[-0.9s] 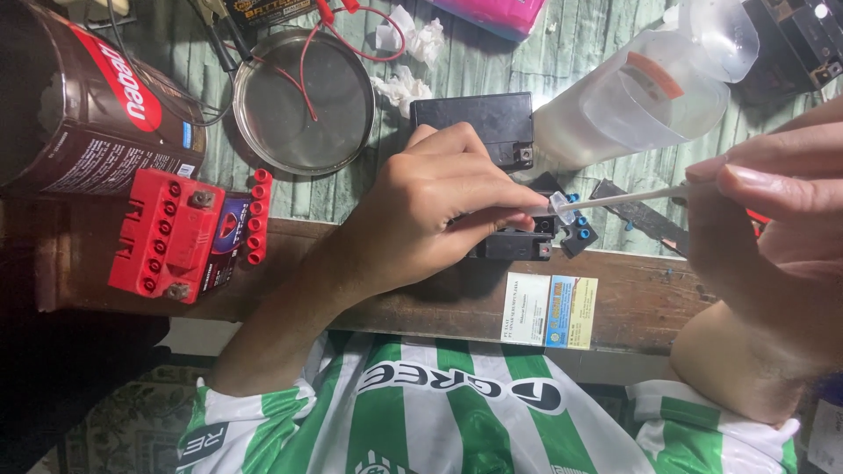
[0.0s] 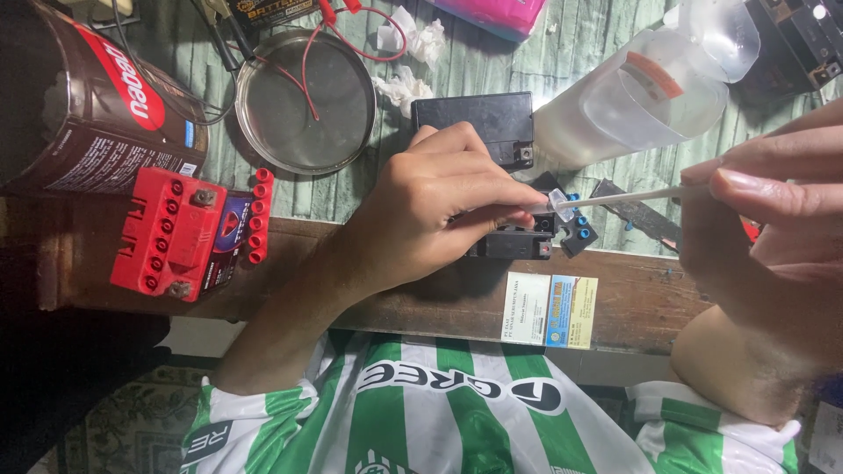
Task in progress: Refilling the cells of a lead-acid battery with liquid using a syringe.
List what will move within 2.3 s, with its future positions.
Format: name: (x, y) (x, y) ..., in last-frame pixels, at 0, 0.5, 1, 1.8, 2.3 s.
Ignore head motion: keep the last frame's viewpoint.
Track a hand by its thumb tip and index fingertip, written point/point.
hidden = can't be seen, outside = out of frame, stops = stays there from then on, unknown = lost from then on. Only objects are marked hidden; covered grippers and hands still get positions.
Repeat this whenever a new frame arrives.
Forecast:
clear plastic syringe with white plunger: (589, 203) (562, 209) (544, 211) (540, 212) (528, 215)
left hand: (529, 215)/(541, 200) (517, 221)/(525, 207) (506, 220)/(514, 206) stops
right hand: (696, 167)/(720, 188) (644, 175)/(671, 195) (612, 197)/(629, 193) (607, 192)/(616, 200) (560, 201)/(585, 230)

